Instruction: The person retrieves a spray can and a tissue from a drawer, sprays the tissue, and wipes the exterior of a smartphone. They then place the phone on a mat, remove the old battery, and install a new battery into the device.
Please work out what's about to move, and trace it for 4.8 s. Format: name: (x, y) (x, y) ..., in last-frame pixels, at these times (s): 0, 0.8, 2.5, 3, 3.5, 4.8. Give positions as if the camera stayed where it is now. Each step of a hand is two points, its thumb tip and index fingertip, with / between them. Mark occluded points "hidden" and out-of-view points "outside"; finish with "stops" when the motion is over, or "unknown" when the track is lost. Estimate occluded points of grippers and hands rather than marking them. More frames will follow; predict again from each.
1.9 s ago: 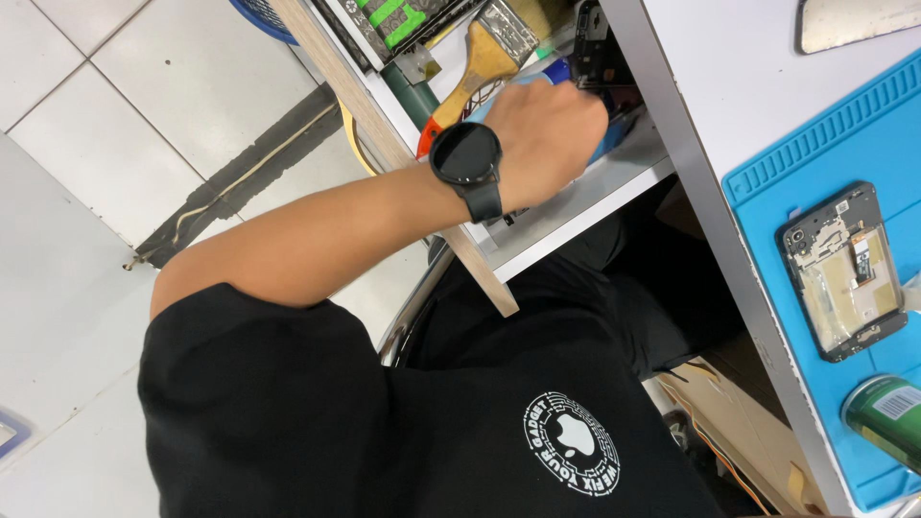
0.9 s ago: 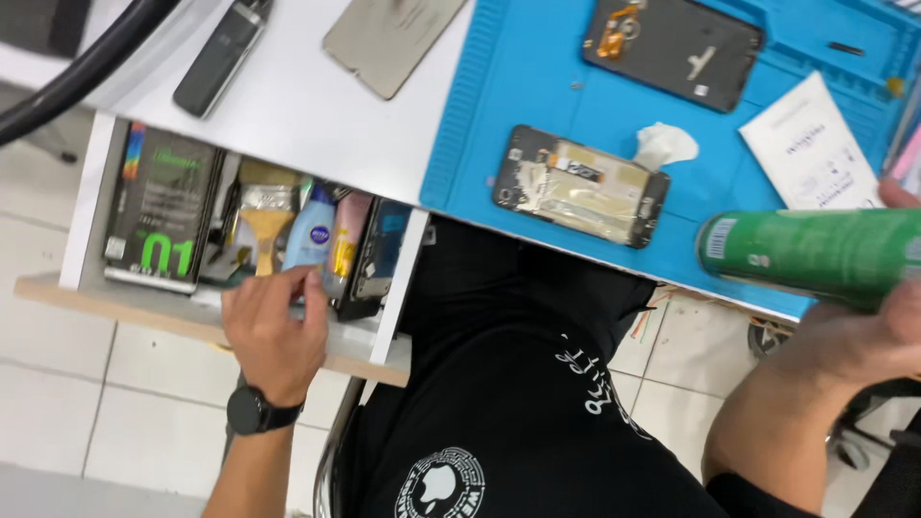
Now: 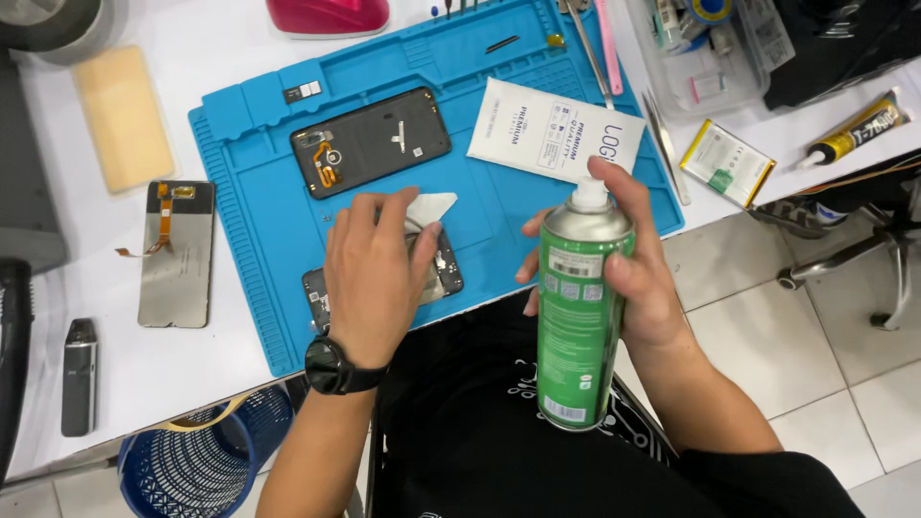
green spray can: (580, 307) (555, 257) outside outside (115, 51) hidden
white tissue: (429, 209) (446, 186) (291, 205) (290, 209) (311, 219) (516, 272)
opened smartphone with black screen: (396, 281) (396, 281) (396, 281) (396, 281) (396, 281) (384, 311)
left hand: (431, 228)/(411, 193) (441, 210)/(443, 175) (276, 226)/(276, 195) (278, 229)/(277, 200) (280, 234)/(273, 196) (346, 334)/(343, 321)
right hand: (613, 263)/(591, 165) (510, 258)/(499, 174) outside outside (272, 102)/(237, 80) (503, 258)/(500, 247)

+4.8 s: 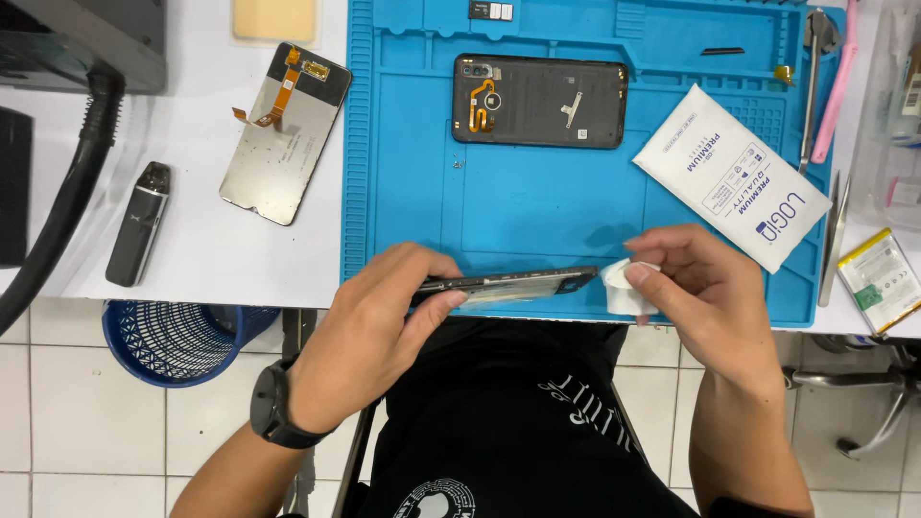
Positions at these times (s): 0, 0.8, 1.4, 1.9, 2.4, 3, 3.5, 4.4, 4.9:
white tissue: (629, 288) (638, 283) (718, 275) (700, 251) (711, 246) (724, 239) (736, 240) (721, 253) (784, 237)
opened smartphone with black screen: (504, 286) (597, 230) (608, 243) (627, 242) (637, 237) (638, 228) (648, 231) (656, 253) (654, 246)
left hand: (458, 296)/(454, 277) (586, 347)/(564, 262) (611, 239)/(611, 210) (634, 255)/(633, 227) (645, 258)/(644, 224) (639, 241)/(651, 212) (655, 248)/(668, 216) (660, 262)/(675, 242) (593, 266)/(582, 208)
right hand: (631, 272)/(630, 258) (638, 237)/(635, 259) (728, 273)/(736, 244) (675, 246)/(695, 215) (679, 237)/(700, 216) (686, 222)/(717, 213) (678, 218)/(711, 216) (667, 247)/(674, 221) (741, 218)/(738, 209)

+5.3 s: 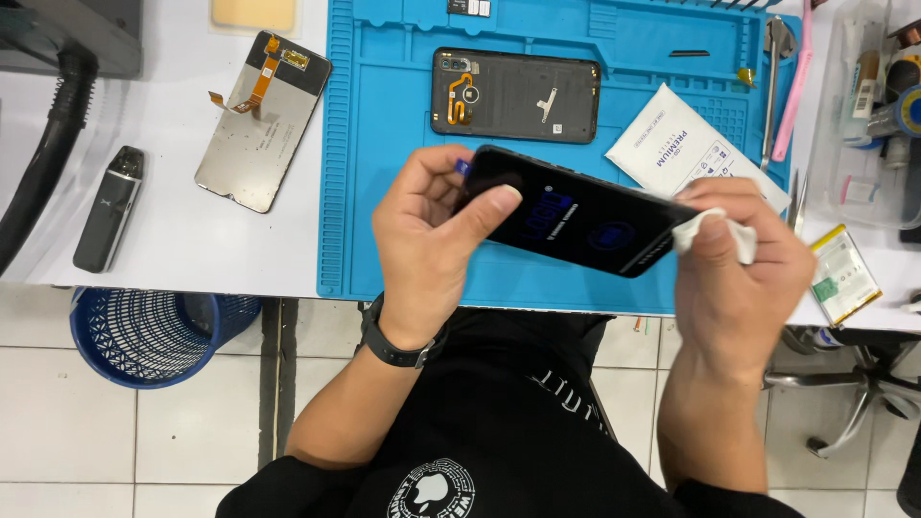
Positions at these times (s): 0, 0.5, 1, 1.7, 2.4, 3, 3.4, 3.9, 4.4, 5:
white tissue: (717, 235) (596, 268) (619, 259) (674, 255) (641, 255) (660, 244) (668, 249) (687, 235) (727, 242) (592, 275)
opened smartphone with black screen: (576, 213) (488, 208) (537, 235) (582, 249) (587, 244) (588, 240) (579, 240) (599, 228) (590, 208) (493, 203)
left hand: (510, 193)/(481, 166) (472, 178)/(474, 165) (562, 237)/(550, 213) (603, 268)/(597, 229) (601, 251)/(605, 224) (595, 247)/(598, 225) (596, 252)/(547, 222) (625, 256)/(595, 162) (506, 199)/(488, 178) (453, 157)/(462, 160)
right hand: (705, 218)/(687, 210) (580, 256)/(579, 252) (599, 258)/(610, 233) (679, 245)/(647, 219) (594, 246)/(617, 230) (610, 237)/(608, 230) (610, 242)/(610, 233) (648, 219)/(642, 212) (721, 219)/(705, 206) (580, 251)/(576, 262)

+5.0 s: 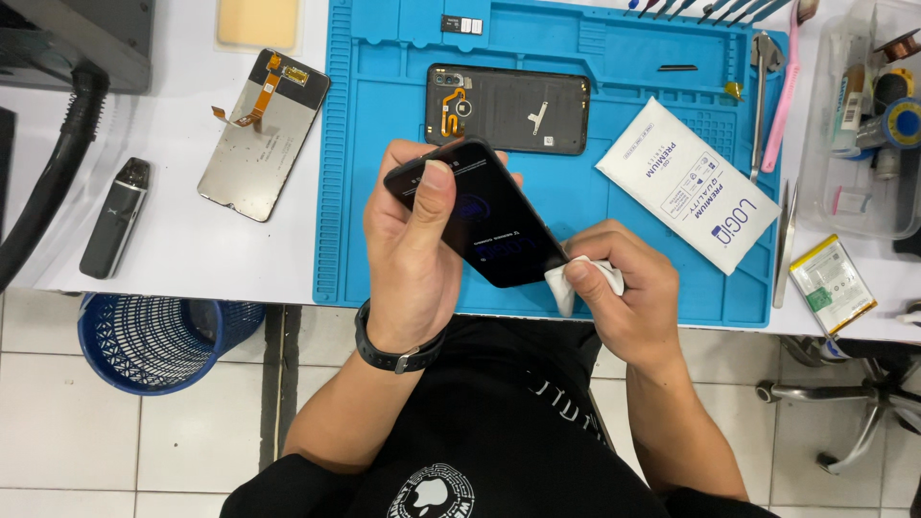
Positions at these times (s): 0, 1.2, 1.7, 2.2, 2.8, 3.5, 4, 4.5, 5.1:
white tissue: (581, 283) (634, 260) (671, 275) (907, 343) (881, 256) hidden hidden hidden hidden
opened smartphone with black screen: (482, 213) (560, 260) (584, 269) (589, 270) (610, 289) (553, 241) (525, 253) (512, 254) (512, 254)
left hand: (439, 168)/(450, 172) (585, 275)/(577, 244) (592, 279)/(605, 251) (600, 283)/(603, 257) (614, 299)/(623, 274) (540, 336)/(536, 248) (481, 299)/(464, 214) (481, 307)/(461, 217) (489, 275)/(475, 222)
right hand: (570, 260)/(567, 271) (628, 241)/(606, 229) (650, 259)/(663, 253) outside outside (589, 240)/(554, 231) (571, 225)/(561, 214) (509, 250)/(507, 233) (502, 253)/(503, 236)

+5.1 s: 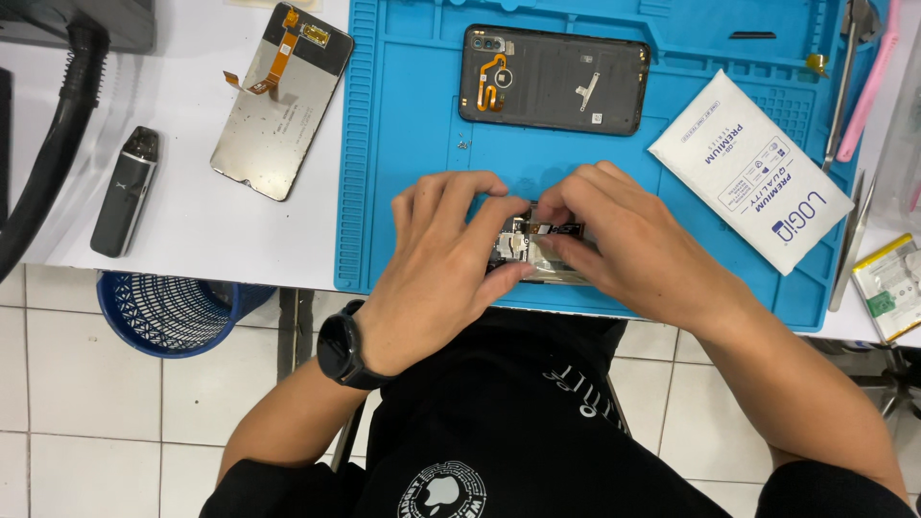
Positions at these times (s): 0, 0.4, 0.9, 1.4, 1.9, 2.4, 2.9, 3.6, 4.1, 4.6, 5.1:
left hand: (531, 269)/(520, 210) (551, 227)/(540, 247) (512, 247)/(518, 226) (499, 259)/(508, 232) (500, 262)/(511, 234) (513, 275)/(522, 235) (515, 274)/(523, 234) (512, 271)/(522, 237) (513, 274)/(523, 232) (517, 269)/(524, 231) (508, 265)/(522, 231)
right hand: (545, 243)/(548, 225) (565, 241)/(570, 227) (566, 232)/(565, 230) (567, 232)/(556, 235) (572, 236)/(559, 234) (561, 241)/(553, 233) (563, 238)/(554, 232) (563, 242)/(552, 233) (562, 240)/(553, 232) (562, 238)/(552, 231) (569, 227)/(571, 228)

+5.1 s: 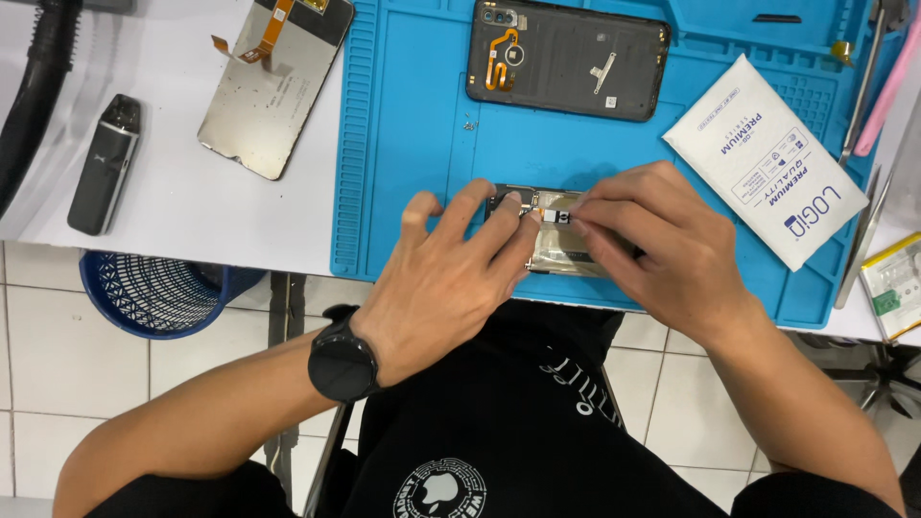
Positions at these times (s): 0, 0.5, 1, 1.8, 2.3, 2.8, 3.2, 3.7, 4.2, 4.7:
left hand: (514, 250)/(530, 214) (515, 255)/(534, 207) (499, 253)/(534, 203) (486, 251)/(529, 217) (531, 253)/(546, 202) (557, 205)/(548, 215) (551, 205)/(544, 216) (549, 205)/(544, 213) (536, 220)/(543, 206) (516, 232)/(536, 211)
right hand: (580, 212)/(582, 212) (602, 204)/(601, 207) (605, 205)/(604, 209) (616, 205)/(616, 209) (583, 263)/(601, 214) (551, 288)/(589, 200) (548, 290)/(581, 202) (548, 293)/(576, 201) (546, 294)/(565, 204) (527, 305)/(558, 203)

